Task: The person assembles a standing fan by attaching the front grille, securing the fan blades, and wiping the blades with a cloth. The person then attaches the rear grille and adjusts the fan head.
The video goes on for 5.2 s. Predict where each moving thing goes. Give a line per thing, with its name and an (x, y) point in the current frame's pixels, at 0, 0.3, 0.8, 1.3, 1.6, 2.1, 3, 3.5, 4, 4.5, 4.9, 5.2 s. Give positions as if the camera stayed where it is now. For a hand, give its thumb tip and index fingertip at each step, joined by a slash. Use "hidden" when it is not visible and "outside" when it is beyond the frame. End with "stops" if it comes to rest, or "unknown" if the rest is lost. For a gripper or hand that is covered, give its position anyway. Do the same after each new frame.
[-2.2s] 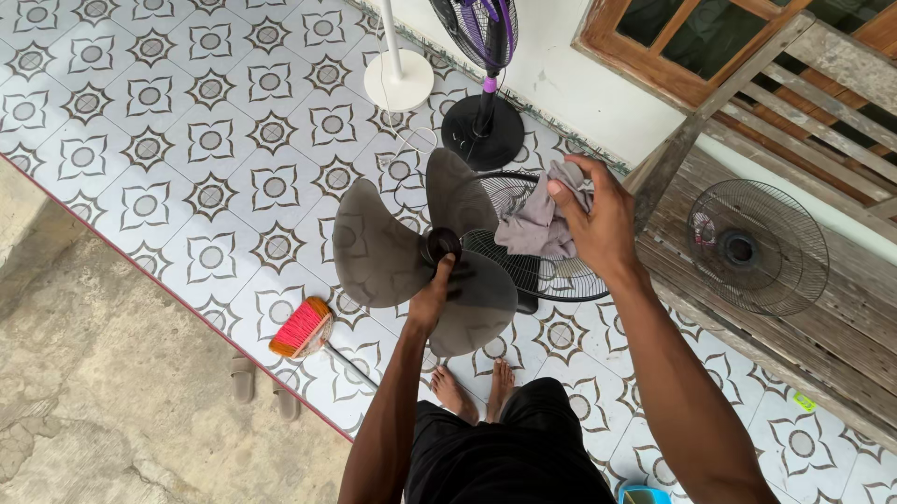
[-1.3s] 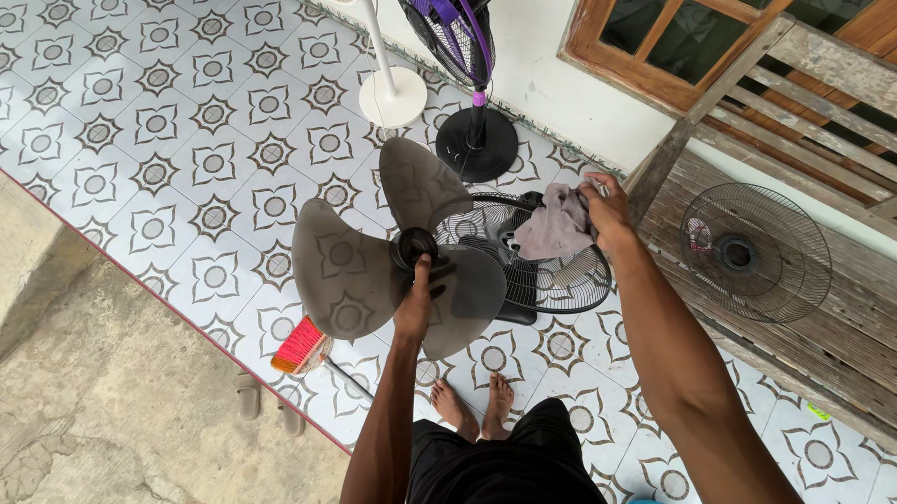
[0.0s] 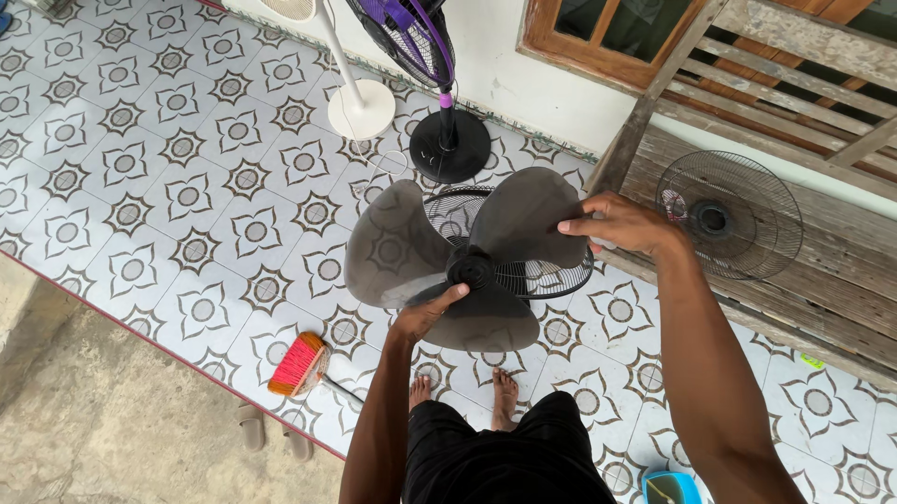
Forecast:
dark translucent three-blade fan propeller: (471, 272) (488, 275) (478, 293) (483, 285) (477, 278) (465, 270) (468, 285) (479, 275) (482, 273) (482, 267) (484, 256) (482, 253)
left hand: (465, 291)/(443, 301) (403, 283)/(409, 273) (405, 279)/(413, 277) (412, 263)/(418, 258) (414, 259)/(418, 255) (414, 273)/(423, 262) (430, 204)/(431, 164) (433, 210)/(457, 184) (430, 204)/(454, 184) stops
right hand: (561, 229)/(577, 222) (572, 268)/(576, 266) (552, 310)/(549, 296) (558, 306)/(576, 298) (493, 312)/(516, 309) (475, 274)/(501, 280) (460, 282)/(484, 289) (468, 272)/(488, 278) (466, 264)/(497, 278) (475, 260)/(496, 274) (473, 246)/(502, 265) (470, 245)/(505, 270)

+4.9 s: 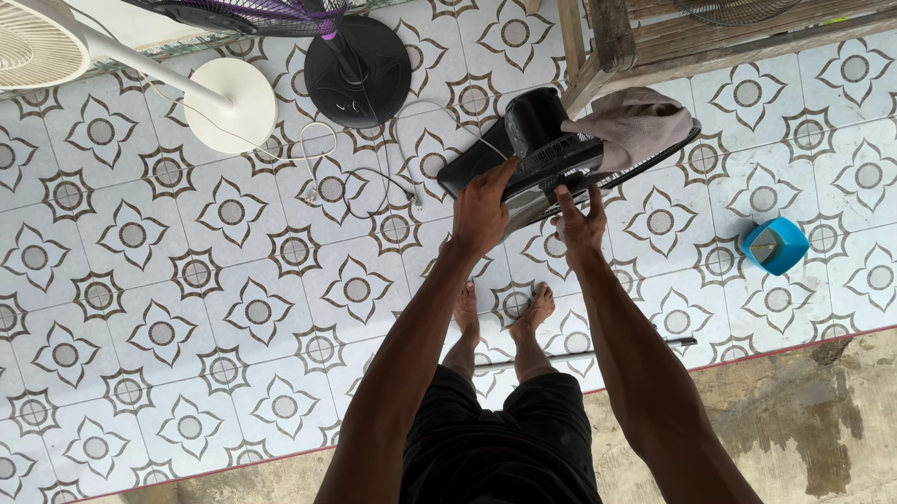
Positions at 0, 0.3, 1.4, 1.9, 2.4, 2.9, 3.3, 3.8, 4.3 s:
left hand: (495, 201)/(512, 157) (492, 197)/(509, 156) (495, 210)/(502, 174) (500, 214)/(489, 181) (496, 217)/(491, 194) (505, 217)/(491, 191) stops
right hand: (558, 192)/(584, 182) (559, 196)/(594, 186) (582, 230)/(586, 211) (573, 223)/(586, 209) (575, 215)/(583, 208) (572, 214)/(580, 209) (573, 214)/(582, 208) (590, 213)/(575, 219) (585, 207)/(581, 211)

